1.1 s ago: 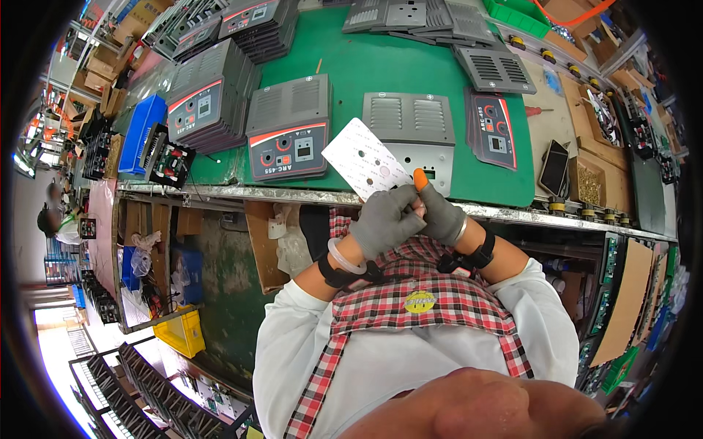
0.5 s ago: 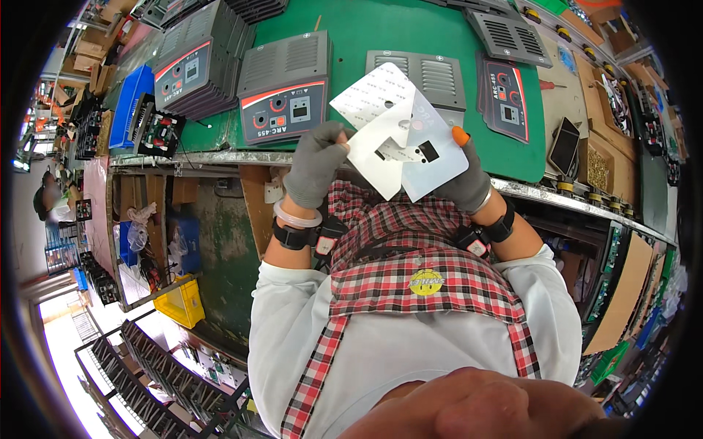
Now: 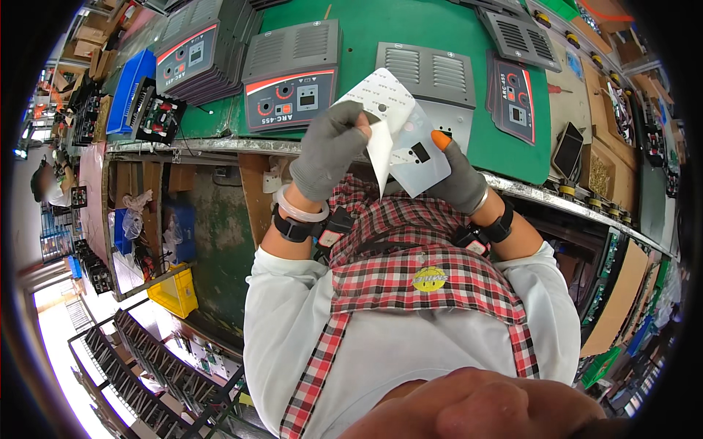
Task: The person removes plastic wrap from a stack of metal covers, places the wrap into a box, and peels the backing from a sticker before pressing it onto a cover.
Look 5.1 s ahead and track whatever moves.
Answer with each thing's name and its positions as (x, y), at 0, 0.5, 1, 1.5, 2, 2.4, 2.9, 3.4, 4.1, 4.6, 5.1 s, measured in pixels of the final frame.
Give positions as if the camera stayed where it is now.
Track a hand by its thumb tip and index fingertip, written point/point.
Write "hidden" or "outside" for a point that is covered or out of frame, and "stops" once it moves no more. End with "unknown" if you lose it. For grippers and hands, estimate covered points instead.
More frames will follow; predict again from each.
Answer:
ARC-455 control panel sticker: (402, 136) (402, 125) (414, 116) (416, 116) (431, 111) (451, 106) (438, 108) (429, 114) (424, 127) (416, 135) (397, 142)
large white backing paper: (380, 115) (390, 123) (391, 110) (362, 113) (341, 115) (236, 179) (290, 206) hidden hidden hidden hidden
small torn backing paper strip: (402, 157) (408, 146) (415, 135) (410, 137) (419, 131) (441, 126) (428, 131) (420, 139) (415, 149) (414, 157) (409, 170)
left hand: (360, 129)/(361, 129) (383, 135)/(386, 136) (377, 160)/(372, 156) (312, 132)/(322, 124) (285, 149)/(292, 143) (247, 203)/(251, 198) (271, 223)/(266, 224) (407, 163)/(403, 150) (389, 163)/(394, 150) (393, 178)/(393, 166) (387, 180)/(391, 170)
right hand: (434, 133)/(396, 131) (428, 129)/(389, 131) (459, 108)/(409, 104) (463, 109)/(408, 103) (475, 108)/(421, 101) (505, 113)/(441, 104) (444, 158)/(433, 121) (465, 134)/(427, 119) (446, 145)/(423, 123) (459, 126)/(409, 127) (444, 159)/(404, 141)

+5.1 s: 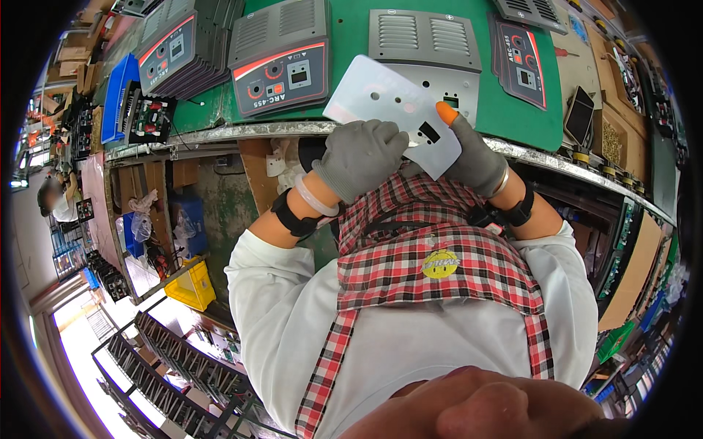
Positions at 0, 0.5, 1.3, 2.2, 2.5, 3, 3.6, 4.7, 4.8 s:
ARC-455 control panel sticker: (395, 113) (419, 101) (445, 93) (424, 104) (429, 99) (423, 104) stops
small torn backing paper strip: (412, 143) (351, 143) hidden hidden hidden hidden hidden hidden hidden
left hand: (390, 154)/(393, 144) (333, 156)/(324, 151) (297, 183)/(294, 183) (358, 115)/(363, 120) (372, 99)/(367, 109) (375, 103)/(365, 115) stops
right hand: (449, 129)/(404, 111) (453, 103)/(419, 105) (493, 109)/(437, 104) (510, 132)/(503, 79) (494, 105)/(487, 105) (479, 109)/(481, 107) stops

